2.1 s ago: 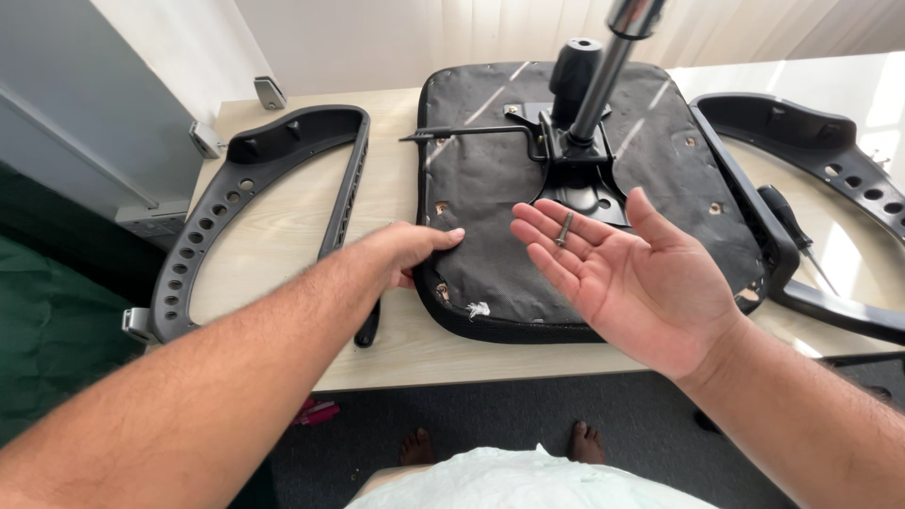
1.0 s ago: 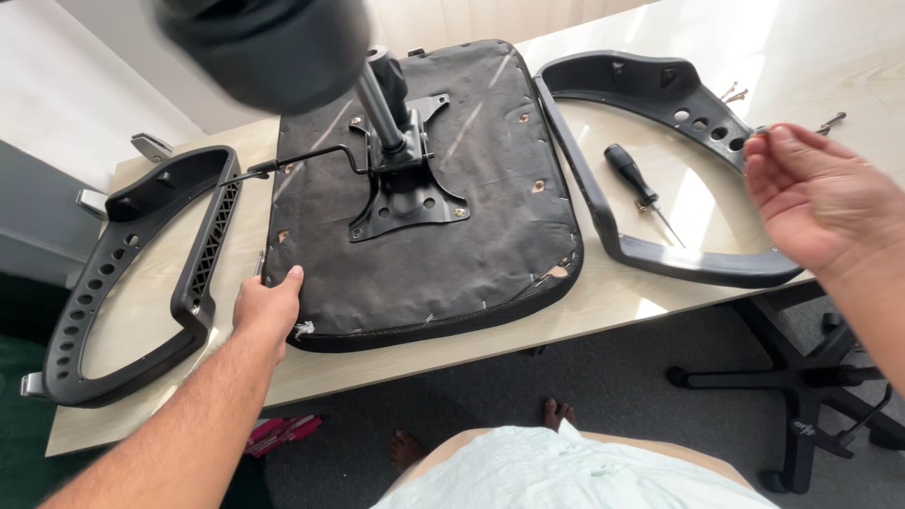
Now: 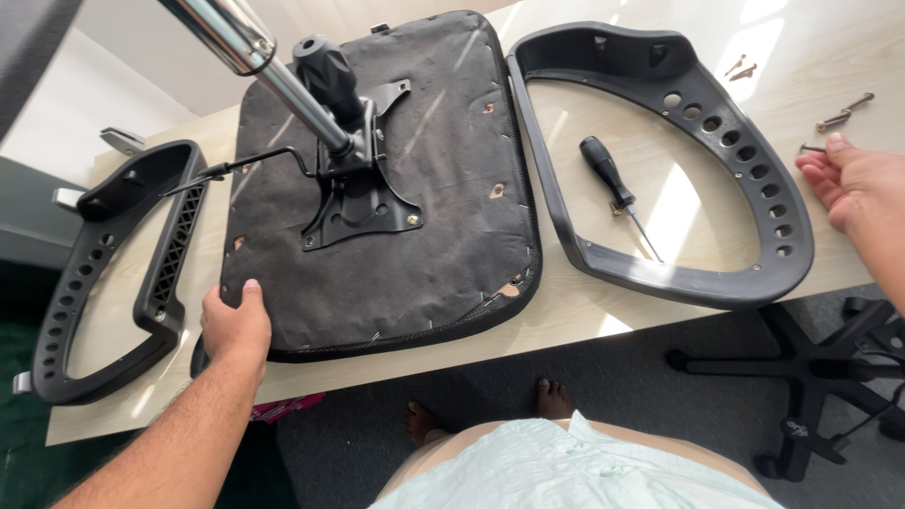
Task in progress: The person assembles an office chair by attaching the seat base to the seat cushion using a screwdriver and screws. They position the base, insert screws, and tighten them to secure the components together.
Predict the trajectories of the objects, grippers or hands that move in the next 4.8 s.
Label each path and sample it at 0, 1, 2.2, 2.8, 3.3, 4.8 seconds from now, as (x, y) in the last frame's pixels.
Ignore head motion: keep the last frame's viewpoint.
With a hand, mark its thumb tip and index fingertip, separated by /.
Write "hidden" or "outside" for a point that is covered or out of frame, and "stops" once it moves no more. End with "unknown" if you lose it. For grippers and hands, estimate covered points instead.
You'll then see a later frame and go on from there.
bunch of long metal screws: (844, 113) hidden (844, 105) (815, 111) (806, 113) (806, 113)
short brass screw: (615, 209) (615, 209) (615, 209) (615, 209) (615, 209) (584, 191)
right hand: (841, 140)/(824, 157) (791, 125)/(822, 66) (811, 114)/(844, 67) (790, 108)/(834, 59) (632, 200)/(654, 172) (591, 184)/(578, 185)

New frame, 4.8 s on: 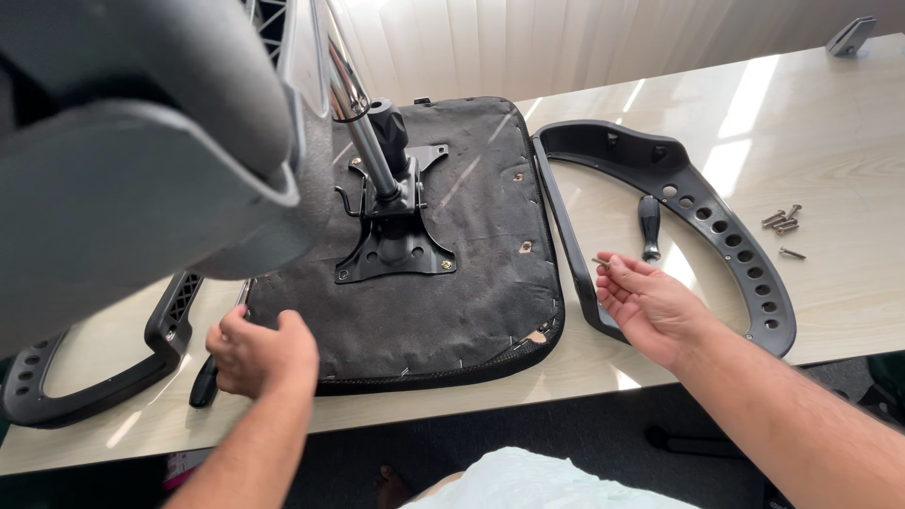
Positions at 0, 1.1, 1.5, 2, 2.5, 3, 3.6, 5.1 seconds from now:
short brass screw: (601, 262) (408, 307) (328, 311) (235, 321) (154, 332) (152, 330) hidden (128, 353)
black-handled screwdriver: (206, 378) (206, 378) (206, 378) (206, 378) (206, 378) (206, 378) (206, 378) (323, 285)
left hand: (289, 314)/(240, 306) (385, 314)/(397, 312) (291, 323)/(307, 314) (205, 328)/(221, 324) (139, 337)/(141, 336) (146, 333)/(145, 334) (176, 352)/(169, 340) (339, 281)/(343, 290)
right hand: (611, 256)/(597, 255) (408, 314)/(398, 309) (328, 312)/(318, 309) (220, 329)/(220, 322) (207, 328)/(206, 326) (226, 329)/(220, 331) (244, 327)/(238, 328) (356, 307)/(359, 296)

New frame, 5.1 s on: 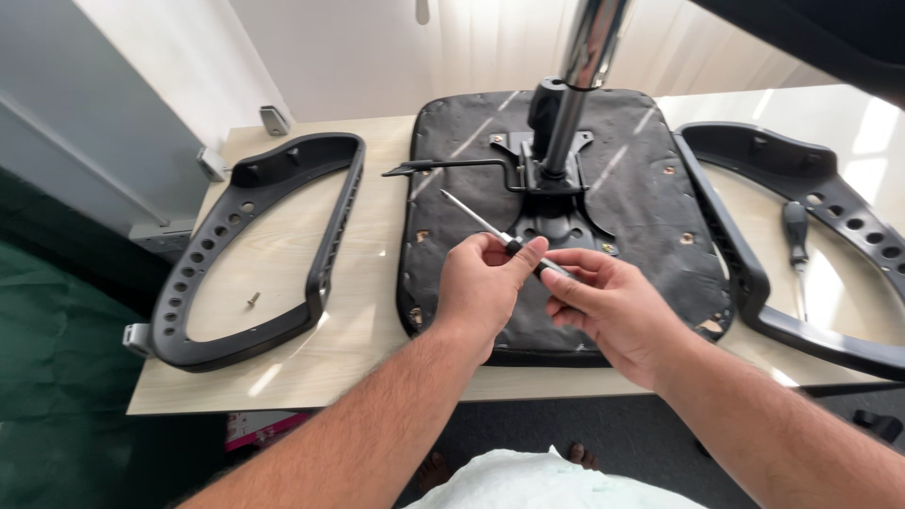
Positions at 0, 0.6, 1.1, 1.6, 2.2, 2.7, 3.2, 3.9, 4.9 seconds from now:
black-handled screwdriver: (512, 245) (632, 251) (618, 257) (641, 258) (653, 252) (674, 235) (691, 211) (685, 207) (686, 203)
black wheeled chair base with chrome column: (693, 14) (810, 71) (766, 46) (599, 18) outside outside stops
left hand: (542, 241)/(525, 254) (683, 15)/(743, 46) (726, 25)/(775, 43) outside/(597, 26) outside (533, 204)/(533, 202) (576, 292)/(565, 239) (575, 289)/(565, 238) unknown
right hand: (551, 271)/(539, 262) (657, 268)/(643, 259) (647, 286)/(636, 274) (669, 286)/(663, 277) (679, 262)/(676, 254) (700, 243)/(702, 234) (703, 211)/(711, 195) (703, 192)/(710, 186) (704, 184)/(710, 175)

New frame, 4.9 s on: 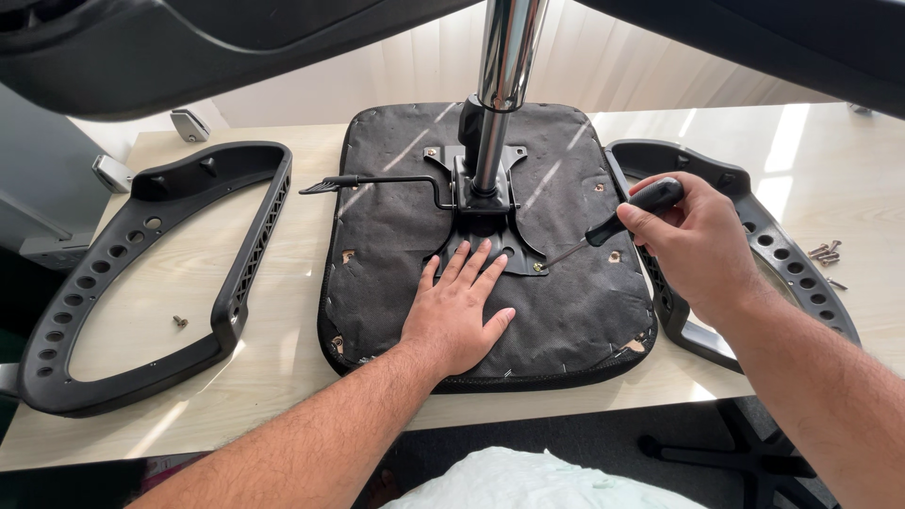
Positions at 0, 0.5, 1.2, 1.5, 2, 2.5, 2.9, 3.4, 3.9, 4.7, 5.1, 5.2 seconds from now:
black-handled screwdriver: (605, 230) (603, 227) (570, 215) (573, 208) (564, 216) (572, 213) stops
right hand: (622, 211)/(630, 200) (623, 206)/(631, 198) (569, 200)/(577, 163) (573, 185)/(579, 144) (562, 200)/(565, 166) (575, 179)/(589, 155) (582, 166)/(579, 143) (584, 175)/(588, 152) (572, 178)/(576, 160) (595, 172)/(589, 157) (582, 170)/(589, 161) (588, 165)/(590, 152)

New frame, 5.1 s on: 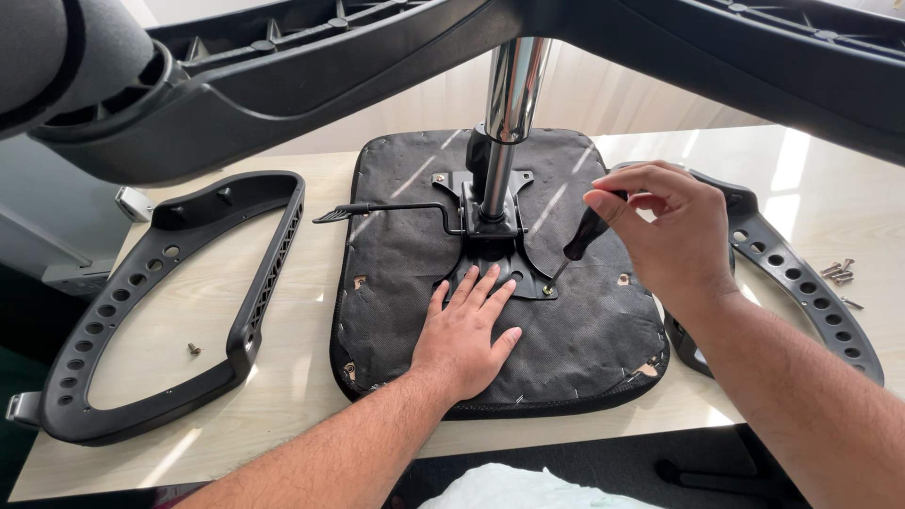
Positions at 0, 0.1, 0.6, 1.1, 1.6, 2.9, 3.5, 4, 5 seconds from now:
right hand: (590, 201)/(596, 192) (596, 197)/(597, 183) (610, 197)/(614, 183) (569, 222)/(578, 193) (559, 228)/(570, 198) (589, 210)/(595, 178) (593, 203)/(593, 176) stops

